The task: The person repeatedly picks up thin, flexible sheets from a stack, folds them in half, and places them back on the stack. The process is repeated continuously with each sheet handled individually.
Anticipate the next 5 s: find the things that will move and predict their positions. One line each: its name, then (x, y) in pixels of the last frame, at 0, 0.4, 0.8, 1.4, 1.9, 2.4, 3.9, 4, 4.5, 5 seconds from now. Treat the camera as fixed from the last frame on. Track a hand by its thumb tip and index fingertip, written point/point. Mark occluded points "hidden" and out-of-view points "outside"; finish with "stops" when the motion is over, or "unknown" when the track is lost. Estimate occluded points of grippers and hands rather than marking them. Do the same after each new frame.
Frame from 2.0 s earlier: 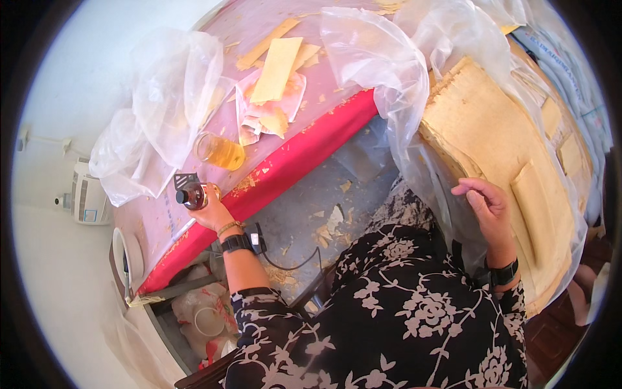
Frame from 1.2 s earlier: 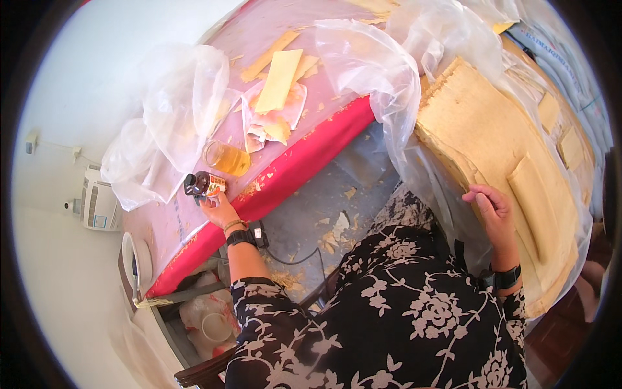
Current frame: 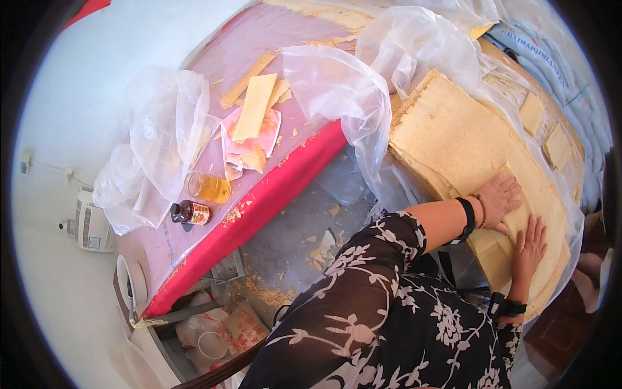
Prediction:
folded thin yellow sheet: (513, 209) (503, 212) (515, 203) (510, 86) stops
thin yellow sheet: hidden hidden hidden (506, 215) (506, 215) (517, 230) (523, 223) (527, 218) (514, 198) (483, 170)
left hand: (504, 233)/(519, 201) (495, 238)/(515, 216) (508, 176)/(516, 170) (539, 132)/(541, 119) (511, 263)/(530, 250) (529, 249)/(525, 245) (534, 250)/(534, 243) (538, 230)/(538, 223) (536, 223)/(521, 225) (451, 165)/(450, 171)
right hand: (523, 234)/(534, 218) (505, 251)/(524, 234) (548, 246)/(559, 231) (524, 238)/(537, 221) (541, 311)/(539, 300) (538, 290)/(533, 276) (534, 256)/(523, 257) (531, 254)/(522, 252) (553, 238)/(562, 230) (522, 222)/(535, 213)

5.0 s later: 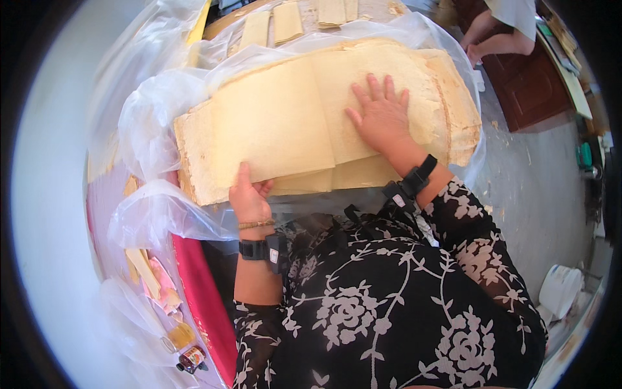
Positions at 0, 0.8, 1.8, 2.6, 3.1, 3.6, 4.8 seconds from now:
thin yellow sheet: (287, 117) (279, 125) (272, 125) (125, 155) (99, 197) (237, 106) (337, 127)
left hand: (241, 162)/(251, 162) (337, 157)/(319, 135) (299, 148)/(289, 138) (64, 164)/(64, 163) (42, 226)/(46, 232) (306, 123)/(310, 107) (349, 209)/(364, 213)
right hand: (350, 108)/(355, 84) (331, 108)/(328, 88) (322, 119)/(324, 90) (328, 122)/(327, 93) (327, 122)/(326, 95) (369, 80)/(352, 95) (361, 187)/(350, 159)

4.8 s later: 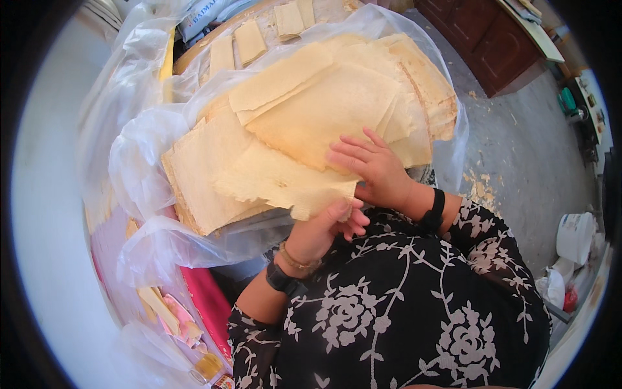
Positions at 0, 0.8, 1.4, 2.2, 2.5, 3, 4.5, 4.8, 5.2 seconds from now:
thin yellow sheet: (316, 131) (323, 138) (326, 132) (330, 105) (336, 101) (339, 99) (341, 105) outside (258, 33)
long torn strip of yellow sheet: (282, 78) (278, 79) (230, 84) stops
left hand: (342, 204)/(358, 206) (265, 109)/(262, 106) (270, 153)/(274, 125) (293, 146)/(291, 143) (299, 126)/(290, 137) (343, 140)/(338, 107) (302, 106)/(305, 89) (235, 19)/(232, 12) (351, 113)/(345, 86)
right hand: (351, 183)/(333, 157) (366, 184)/(346, 176) (384, 174)/(370, 165) (396, 116)/(389, 121) (386, 105)/(399, 116) (362, 155)/(354, 119) (361, 119)/(361, 75) (351, 115)/(348, 85) (354, 112)/(349, 86)

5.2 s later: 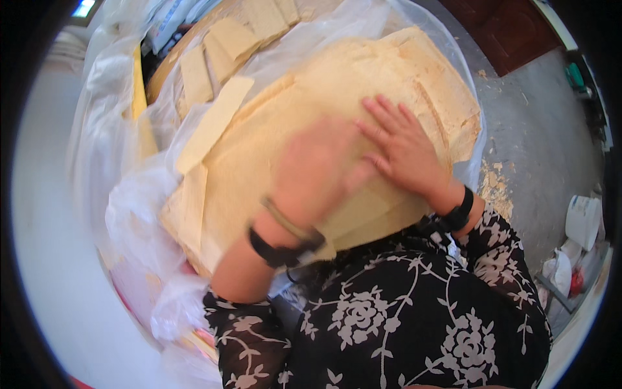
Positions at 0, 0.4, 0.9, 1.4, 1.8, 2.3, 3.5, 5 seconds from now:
thin yellow sheet: (311, 156) (311, 156) (309, 173) (311, 152) (323, 150) (283, 151) (286, 175) (277, 180)
small torn piece of yellow sheet: (191, 209) (191, 209) (191, 209) (188, 203) (327, 233) (318, 246) hidden hidden
left hand: (365, 166)/(355, 130) (362, 207)/(363, 178) (373, 206)/(375, 187) (206, 202)/(202, 197) (295, 210)/(309, 198) (290, 208)/(293, 196) (282, 234)/(280, 226) (275, 193)/(248, 173)
right hand: (367, 154)/(358, 119) (464, 167)/(450, 161) (391, 181)/(374, 172) (408, 162)/(395, 156) (414, 165)/(401, 158) (333, 231)/(297, 210) (301, 249)/(285, 217) (305, 191)/(294, 163)

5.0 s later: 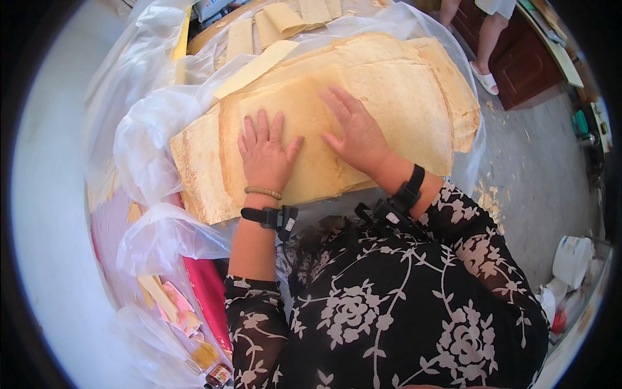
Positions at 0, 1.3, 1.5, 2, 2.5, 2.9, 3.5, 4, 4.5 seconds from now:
thin yellow sheet: (296, 131) (340, 138) (343, 136) (337, 125) (342, 126) (343, 97) (256, 34) stops
long torn strip of yellow sheet: (256, 68) (256, 68) (256, 68) (256, 68) (256, 68) (256, 68) (256, 68) (231, 43) (186, 203)
left hand: (294, 137)/(275, 114) (319, 207)/(310, 176) (296, 180)/(295, 163) (288, 129)/(279, 134) (345, 156)/(328, 112) (277, 113)/(279, 101) (241, 39)/(226, 39) (219, 63)/(217, 64) (173, 225)/(172, 219)
right hand: (325, 133)/(324, 102) (391, 176)/(375, 165) (397, 139)/(386, 132) (382, 108)/(394, 105) (357, 142)/(354, 107) (402, 84)/(394, 68) (390, 106)/(384, 82) (409, 128)/(401, 120) (348, 158)/(336, 167)

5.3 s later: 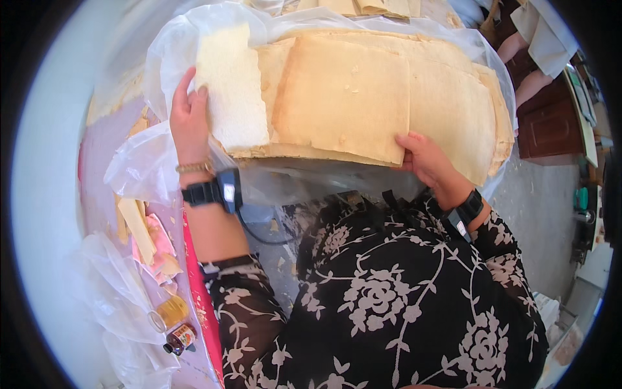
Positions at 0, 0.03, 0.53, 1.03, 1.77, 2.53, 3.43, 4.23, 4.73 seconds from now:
long torn strip of yellow sheet: (233, 88) (232, 84) (246, 89) (246, 89) (246, 89) (246, 89) (246, 89) (246, 89) (254, 86)
thin yellow sheet with ragged edge: (342, 97) (342, 99) (344, 98) (350, 97) (450, 114) (434, 124) (431, 99) (347, 88) (349, 96)
left hand: (203, 95)/(198, 79) (205, 91)/(199, 75) (287, 119)/(271, 123) (315, 84)/(311, 75) (406, 159)/(412, 116) (362, 70)/(377, 53) (308, 149)/(310, 118) (286, 125)/(289, 114) (242, 106)/(219, 99)
right hand: (397, 131)/(387, 137) (397, 131)/(388, 139) (414, 135)/(407, 152) (440, 133)/(423, 140) (487, 137)/(478, 134) (492, 146)/(479, 144) (494, 107)/(473, 87) (363, 115)/(355, 96) (417, 140)/(412, 148)

